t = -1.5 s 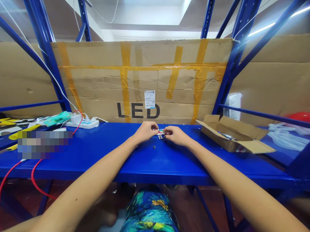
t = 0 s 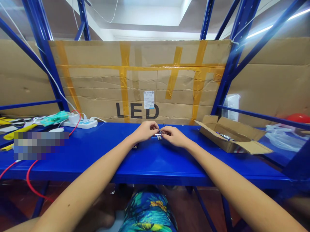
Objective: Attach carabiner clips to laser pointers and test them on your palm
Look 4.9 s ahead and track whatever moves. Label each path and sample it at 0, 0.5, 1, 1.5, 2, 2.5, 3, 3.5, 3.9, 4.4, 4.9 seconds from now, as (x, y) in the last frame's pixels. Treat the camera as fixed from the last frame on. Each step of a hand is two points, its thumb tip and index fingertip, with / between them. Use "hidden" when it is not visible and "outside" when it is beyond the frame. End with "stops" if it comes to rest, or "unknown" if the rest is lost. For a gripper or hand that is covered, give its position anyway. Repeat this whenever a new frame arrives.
silver laser pointer: (161, 131) (162, 131) (164, 132) (163, 132) (162, 132) (156, 125) (160, 130) stops
left hand: (157, 130)/(158, 131) (160, 131)/(159, 134) (162, 132)/(161, 134) (162, 133)/(161, 134) (163, 134)/(163, 135) (154, 119)/(152, 119) (162, 130)/(162, 126) (162, 131)/(162, 132) stops
right hand: (163, 135)/(160, 136) (164, 132)/(162, 133) (161, 135)/(162, 133) (162, 133)/(163, 134) (162, 134)/(165, 137) (178, 138)/(182, 139) (169, 130)/(169, 133) (164, 130)/(166, 133) stops

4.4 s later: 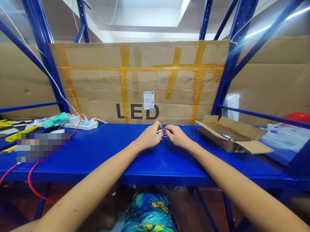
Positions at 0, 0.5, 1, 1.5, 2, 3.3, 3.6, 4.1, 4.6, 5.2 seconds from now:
silver laser pointer: (159, 131) (159, 131) (159, 127) (162, 128) (165, 127) stops
left hand: (161, 132)/(162, 130) (160, 131)/(161, 131) (156, 128)/(157, 127) (160, 129)/(159, 128) (141, 109)/(156, 116) (145, 111)/(157, 118) stops
right hand: (166, 130)/(165, 135) (166, 129)/(165, 134) (169, 127)/(168, 131) (165, 130)/(162, 128) (166, 128)/(167, 133) (165, 128)/(167, 133) (165, 128)/(166, 134) (165, 128)/(166, 133) (166, 128)/(166, 133) (167, 126)/(166, 131)

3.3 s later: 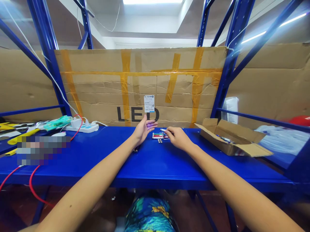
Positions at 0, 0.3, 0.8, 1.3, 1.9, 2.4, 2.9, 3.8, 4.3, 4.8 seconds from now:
silver laser pointer: (164, 130) (164, 130) (164, 130) (164, 130) (165, 129) (165, 129) (165, 129) (162, 132) (161, 132) (158, 127)
metal carabiner clip: hidden hidden hidden hidden hidden hidden hidden hidden (170, 131) (166, 126)
left hand: (145, 114)/(157, 121) (146, 115)/(156, 120) (146, 115)/(157, 121) (146, 114)/(157, 121) (146, 114)/(157, 121) (147, 115)/(157, 121) (147, 114)/(157, 122) (160, 131)/(160, 131) (157, 133)/(159, 133) (155, 126)/(156, 127)
right hand: (165, 131)/(167, 136) (165, 131)/(166, 137) (165, 131)/(166, 136) (166, 131)/(167, 136) (167, 129)/(166, 134) (167, 129)/(165, 134) (167, 129)/(165, 133) (165, 133)/(164, 135) (168, 133)/(168, 131) (165, 127)/(165, 128)

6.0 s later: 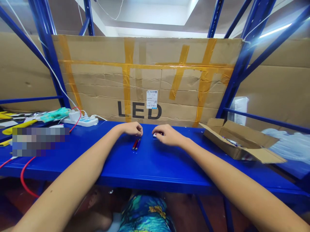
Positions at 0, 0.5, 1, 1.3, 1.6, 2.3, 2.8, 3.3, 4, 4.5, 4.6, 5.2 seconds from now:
dark blue laser pointer: hidden (139, 146) (158, 144) (170, 133) (168, 134) (165, 137) (166, 133) (166, 139) (168, 135) stops
left hand: (140, 135)/(142, 136) (138, 138)/(140, 139) (149, 144)/(148, 145) (156, 137)/(159, 139) (157, 140)/(158, 144) (154, 139)/(156, 140) (159, 133)/(163, 134) (159, 140)/(161, 142) (165, 138)/(168, 139) (161, 140)/(160, 141) (162, 141)/(160, 142) (165, 137)/(167, 138)
right hand: (158, 134)/(152, 135) (142, 145)/(139, 147) (162, 148)/(160, 146) (174, 137)/(170, 136) (172, 139)/(170, 139) (169, 143)/(166, 143) (170, 138)/(166, 138) (170, 144)/(165, 144) (172, 142)/(169, 141) (171, 142)/(169, 142) (171, 143)/(168, 142) (169, 141)/(166, 140)

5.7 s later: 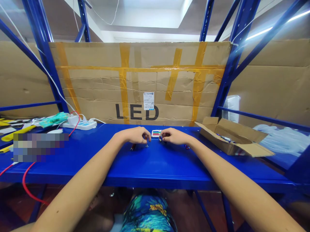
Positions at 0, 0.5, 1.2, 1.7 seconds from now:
dark blue laser pointer: (161, 137) (160, 129) (161, 125) (156, 134)
small silver end cap: (147, 146) (154, 127) (155, 124) (149, 124)
left hand: (144, 142)/(150, 143) (153, 128)/(154, 129) (155, 127)/(155, 128) (148, 126)/(148, 127)
right hand: (163, 139)/(162, 140) (163, 129)/(156, 130) (161, 129)/(162, 127) (152, 134)/(157, 135)

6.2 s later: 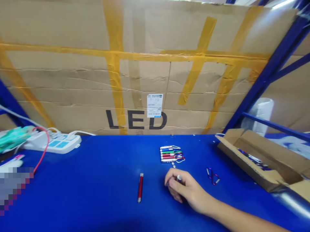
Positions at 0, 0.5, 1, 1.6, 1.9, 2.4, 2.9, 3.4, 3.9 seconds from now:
dark blue laser pointer: (176, 180) (188, 181) (210, 178) (201, 169) (197, 164) (182, 157) (174, 157) (174, 157) (174, 154)
small open cardboard box: (262, 164) (262, 164) (262, 164) (262, 164) (262, 164) (262, 164) (260, 161) (219, 145) (214, 143)
right hand: (169, 179)/(168, 186) (178, 181)/(177, 183) (212, 181)/(204, 181) (196, 169)/(189, 172) (198, 164)/(184, 159) (255, 148)/(245, 147) (245, 159)/(226, 145) (206, 150)/(192, 141) (226, 139)/(230, 140)

